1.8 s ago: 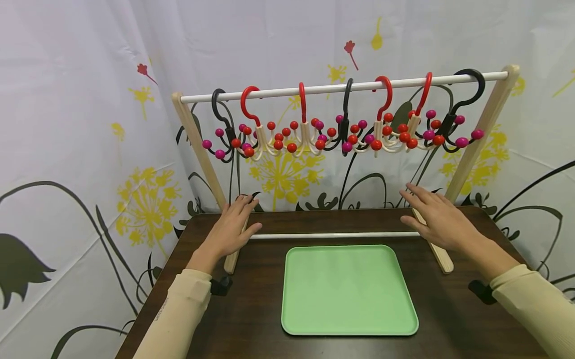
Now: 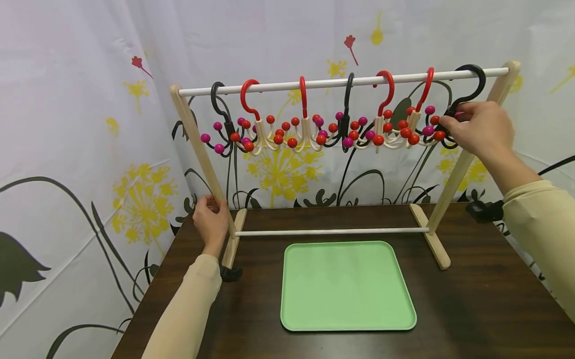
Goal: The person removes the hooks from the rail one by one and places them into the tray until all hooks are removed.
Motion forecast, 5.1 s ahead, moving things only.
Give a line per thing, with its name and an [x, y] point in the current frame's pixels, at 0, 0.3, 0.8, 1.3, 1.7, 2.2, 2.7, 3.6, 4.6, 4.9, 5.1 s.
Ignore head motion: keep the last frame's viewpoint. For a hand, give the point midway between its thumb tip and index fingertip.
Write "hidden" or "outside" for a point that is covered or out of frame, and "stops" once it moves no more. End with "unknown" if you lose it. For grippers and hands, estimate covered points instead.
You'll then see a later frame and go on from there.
black hook with magenta balls: [449, 117] [454, 112] [464, 106] [472, 118] [483, 127] [495, 127] [492, 152] [399, 250] [383, 252] stops
right hand: [434, 116] [441, 111] [449, 109] [455, 123] [466, 124] [474, 126] [472, 151] [381, 245] [370, 251] [380, 246] [395, 224]

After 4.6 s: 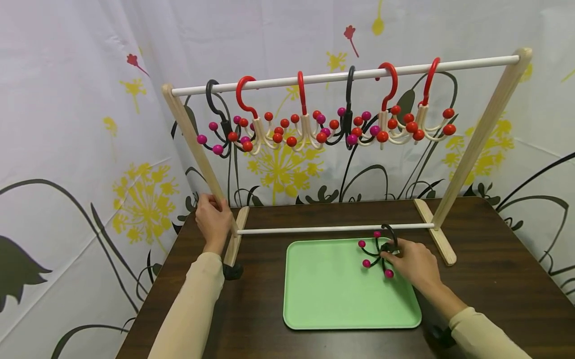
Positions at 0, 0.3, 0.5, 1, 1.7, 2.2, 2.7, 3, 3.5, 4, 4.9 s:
red and cream hook: [422, 112] [422, 112] [422, 112] [422, 112] [422, 111] [425, 111] [434, 104] [449, 98] [471, 112] [453, 197] [412, 289]
right hand: [372, 248] [382, 243] [398, 222] [435, 141] [408, 104] [409, 106] [418, 101] [430, 99] [452, 115] [439, 196] [393, 283]

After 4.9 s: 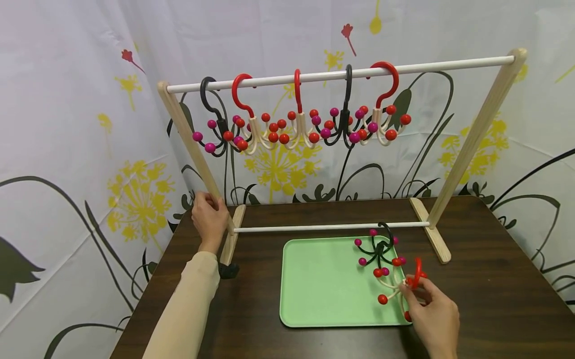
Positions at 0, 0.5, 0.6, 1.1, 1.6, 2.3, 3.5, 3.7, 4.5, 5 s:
red and cream hook: [408, 284] [395, 277] [392, 276] stops
red and cream hook: [377, 114] [377, 114] [377, 114] [377, 114] [377, 114] [377, 114] [377, 114] [381, 112] [397, 100] [414, 103]
right hand: [389, 279] [380, 271] [380, 270] [379, 268] [396, 271] [406, 183] [363, 111] [367, 109] [384, 95] [401, 101]

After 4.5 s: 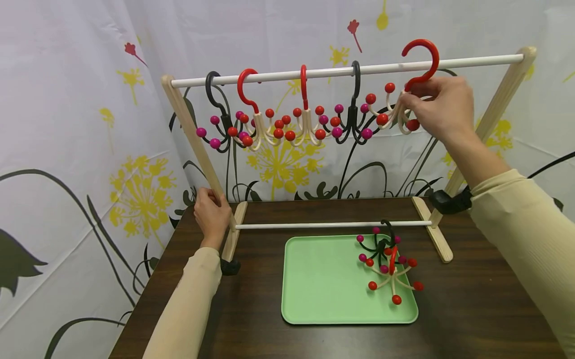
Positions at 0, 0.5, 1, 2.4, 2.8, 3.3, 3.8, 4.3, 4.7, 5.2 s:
red and cream hook: [404, 98] [421, 100] [421, 193] [368, 290] stops
right hand: [390, 92] [408, 98] [405, 193] [353, 290] [354, 286] [357, 288] [378, 295] [394, 250] [382, 144] [346, 106]

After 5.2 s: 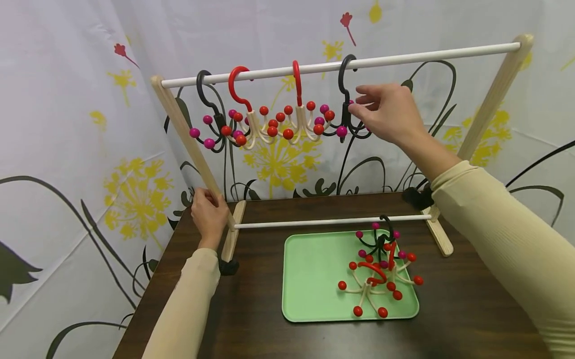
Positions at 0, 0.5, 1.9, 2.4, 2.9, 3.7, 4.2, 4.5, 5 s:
black hook with magenta balls: [346, 110] [348, 109] [382, 99] [413, 99] [403, 128] [343, 229] [348, 235] [352, 242] [352, 243]
right hand: [340, 101] [336, 107] [365, 99] [399, 99] [383, 131] [325, 232] [335, 236] [338, 240] [338, 242]

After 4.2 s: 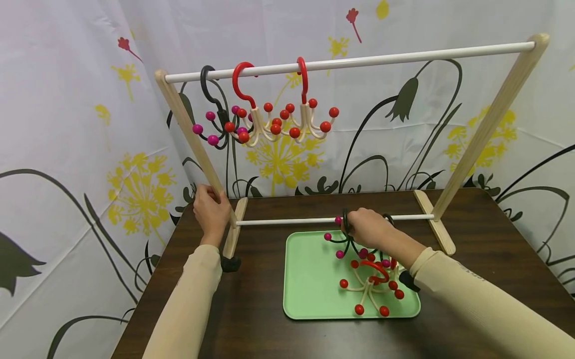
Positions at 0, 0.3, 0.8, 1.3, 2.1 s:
right hand: [336, 233] [339, 237] [339, 239] [343, 238] [320, 132]

